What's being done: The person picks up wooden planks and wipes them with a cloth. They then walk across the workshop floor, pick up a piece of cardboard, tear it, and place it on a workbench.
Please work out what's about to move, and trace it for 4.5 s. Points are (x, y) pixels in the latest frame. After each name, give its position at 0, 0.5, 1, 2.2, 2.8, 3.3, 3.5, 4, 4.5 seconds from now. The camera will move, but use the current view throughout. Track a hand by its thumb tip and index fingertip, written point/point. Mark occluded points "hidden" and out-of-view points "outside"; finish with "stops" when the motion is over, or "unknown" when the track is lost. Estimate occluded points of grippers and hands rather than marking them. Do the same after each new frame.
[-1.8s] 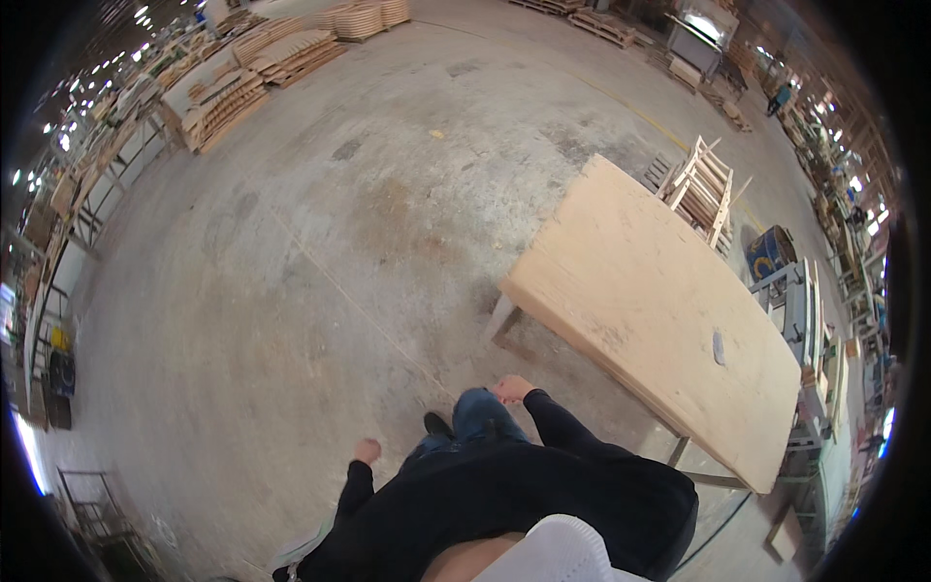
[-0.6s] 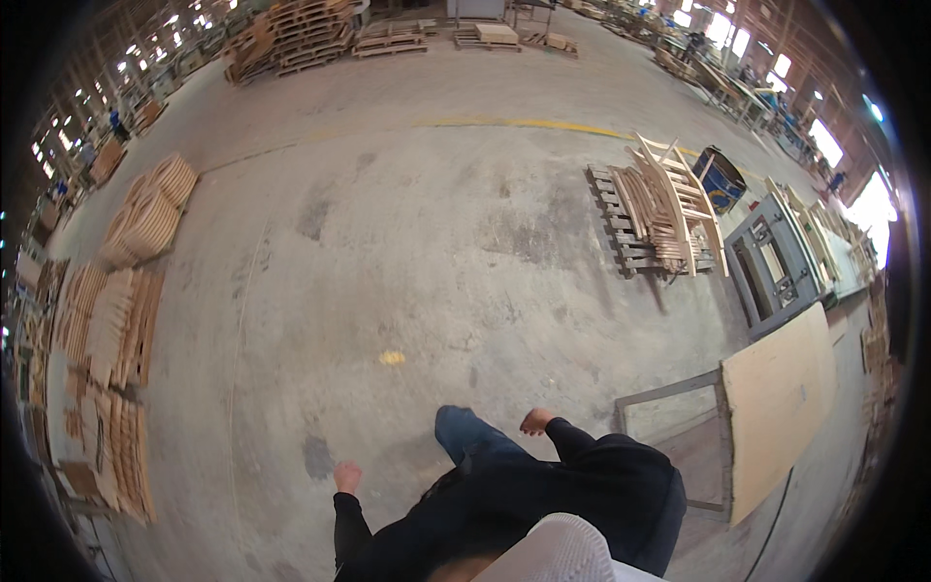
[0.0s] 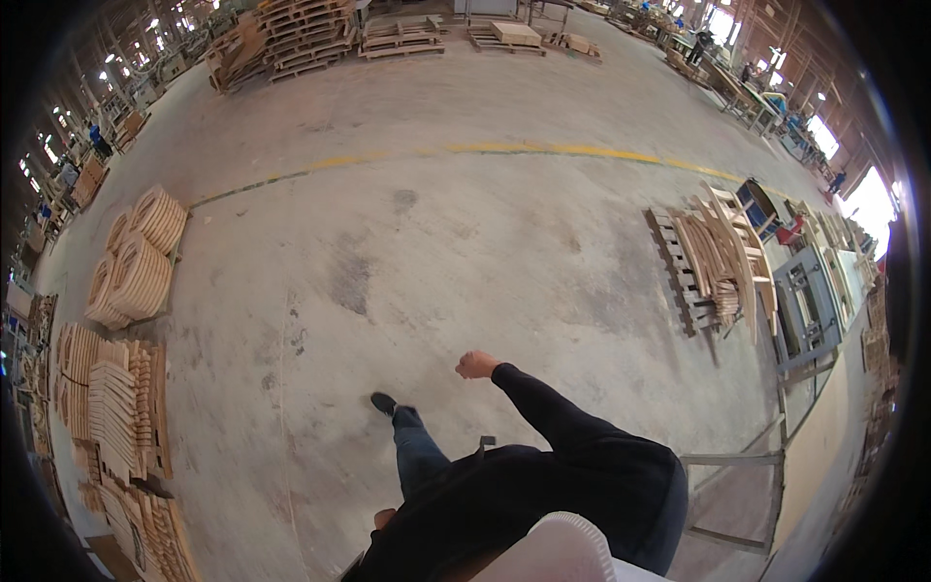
left hand: (405, 505)/(396, 509) (279, 335)/(280, 335) (265, 296)/(268, 298) (229, 177)/(229, 178) (218, 123)/(219, 125) (217, 122)/(218, 124) (217, 117)/(218, 118) (207, 96)/(207, 98) (211, 86)/(212, 88)
right hand: (459, 371)/(467, 377) (422, 329)/(430, 340) (346, 203)/(351, 210) (277, 105)/(277, 108) (270, 105)/(270, 107) (248, 78)/(250, 80) (245, 75)/(246, 77) (244, 71)/(244, 72) (255, 71)/(260, 71)

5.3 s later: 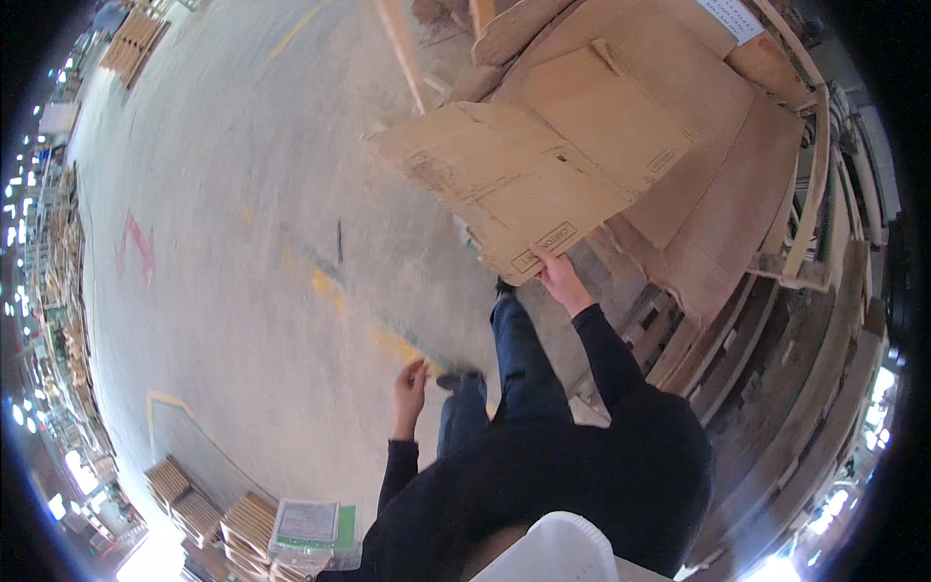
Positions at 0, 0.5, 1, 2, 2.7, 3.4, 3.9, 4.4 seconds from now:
brown cardboard sheet with carton stamp: (531, 160) (297, 509) (251, 563) outside outside outside outside outside
left hand: (420, 367)/(421, 360) (345, 462)/(350, 450) outside (385, 578)/outside outside outside outside outside
right hand: (537, 247)/(529, 241) (373, 456)/(374, 451) (244, 456)/(211, 451) outside outside outside outside outside

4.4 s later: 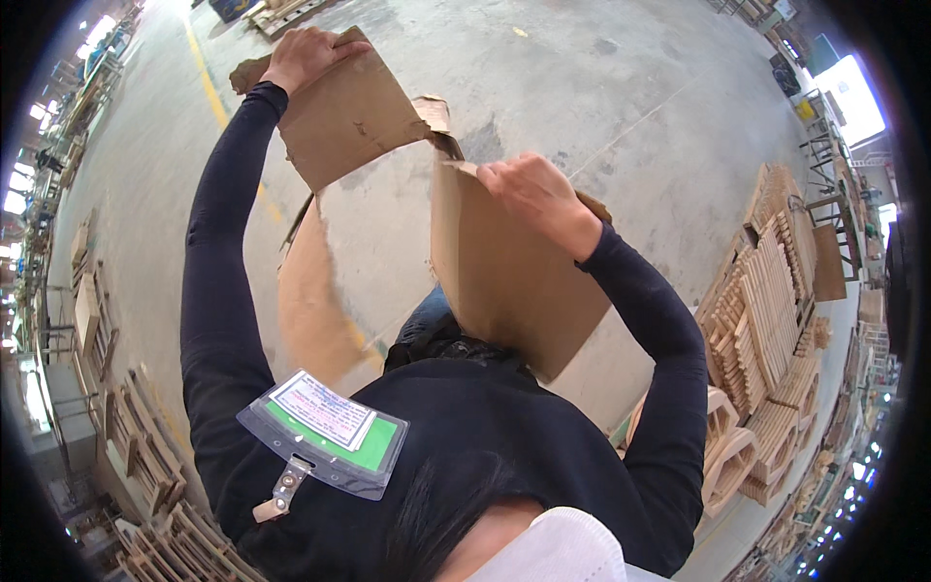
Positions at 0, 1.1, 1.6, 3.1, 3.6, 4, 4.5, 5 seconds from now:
brown cardboard sheet with carton stamp: (509, 269) outside outside outside outside outside outside outside
large ragged cardboard piece with flaps: (349, 153) outside outside outside outside outside outside outside
left hand: (364, 49)/(322, 53) outside outside outside outside outside outside outside
right hand: (500, 180)/(500, 181) outside outside outside outside outside outside outside

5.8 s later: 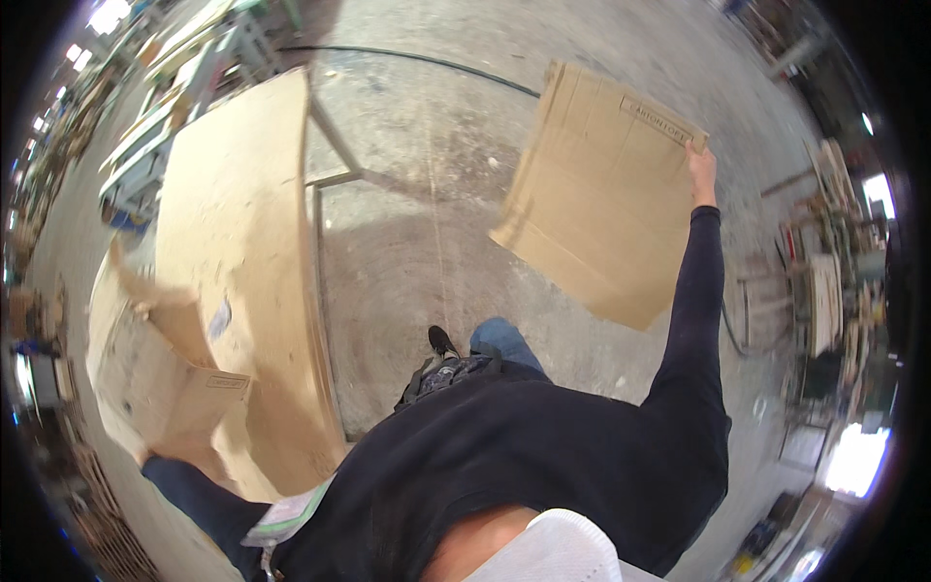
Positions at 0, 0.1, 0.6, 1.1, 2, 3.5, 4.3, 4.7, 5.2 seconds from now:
brown cardboard sheet with carton stamp: (604, 196) (599, 192) (606, 111) (570, 57) outside outside outside outside (715, 1)
large ragged cardboard piece with flaps: (160, 371) (173, 373) (217, 317) (318, 105) hidden hidden hidden hidden hidden
left hand: (100, 368)/(98, 376) (112, 374)/(109, 385) (123, 305)/(114, 329) (498, 15)/(491, 17) outside outside outside outside outside
right hand: (685, 140)/(688, 137) (702, 154)/(704, 152) (694, 152)/(692, 150) (654, 91)/(651, 89) (627, 16)/(629, 19) outside (701, 3)/(700, 9) (716, 8)/(714, 13) (732, 21)/(730, 25)

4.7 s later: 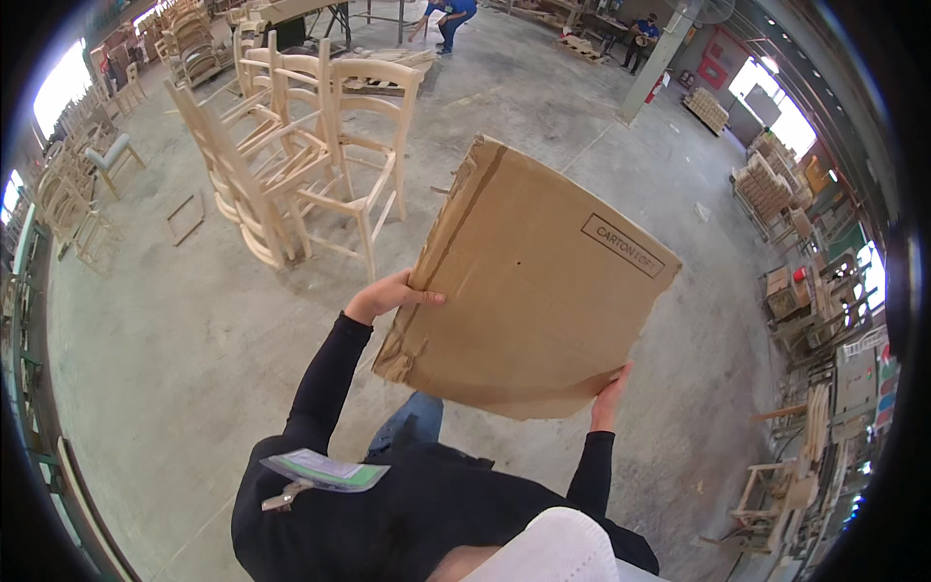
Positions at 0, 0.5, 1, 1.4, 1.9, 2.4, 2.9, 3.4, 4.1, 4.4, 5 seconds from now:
brown cardboard sheet with carton stamp: (527, 284) (583, 194) (566, 135) (579, 110) (574, 80) (560, 57) (550, 25) (533, 14) outside outside outside
left hand: (446, 300)/(451, 287) (531, 159)/(530, 169) (556, 92)/(550, 94) (580, 65)/(573, 69) (576, 51)/(573, 48) (560, 37)/(559, 34) (550, 28)/(555, 25) (532, 17)/(534, 14) outside outside outside
right hand: (631, 367)/(617, 355) (658, 277)/(645, 271) (608, 176)/(598, 179) (597, 138)/(586, 136) (586, 97)/(577, 98) (577, 71)/(570, 73) unknown

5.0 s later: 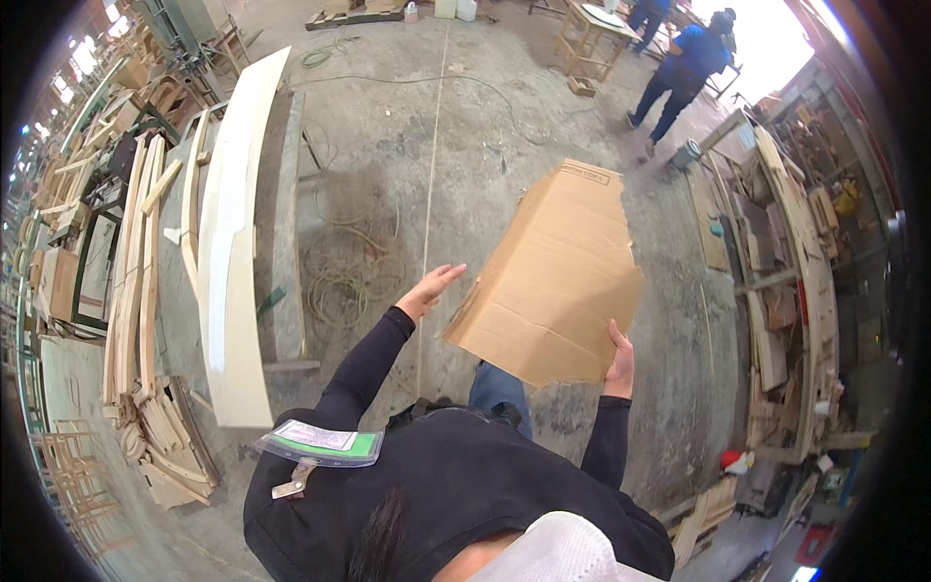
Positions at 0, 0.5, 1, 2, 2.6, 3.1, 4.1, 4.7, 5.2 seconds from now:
brown cardboard sheet with carton stamp: (553, 276) (493, 113) (441, 34) outside outside outside outside outside outside
left hand: (463, 266)/(456, 266) (425, 106)/(421, 111) (381, 48)/(365, 52) (327, 4)/(311, 8) outside/(266, 2) outside/(251, 1) outside outside outside
right hand: (613, 322)/(605, 309) (576, 153)/(567, 154) (507, 56)/(502, 58) outside/(328, 4) outside outside outside outside outside

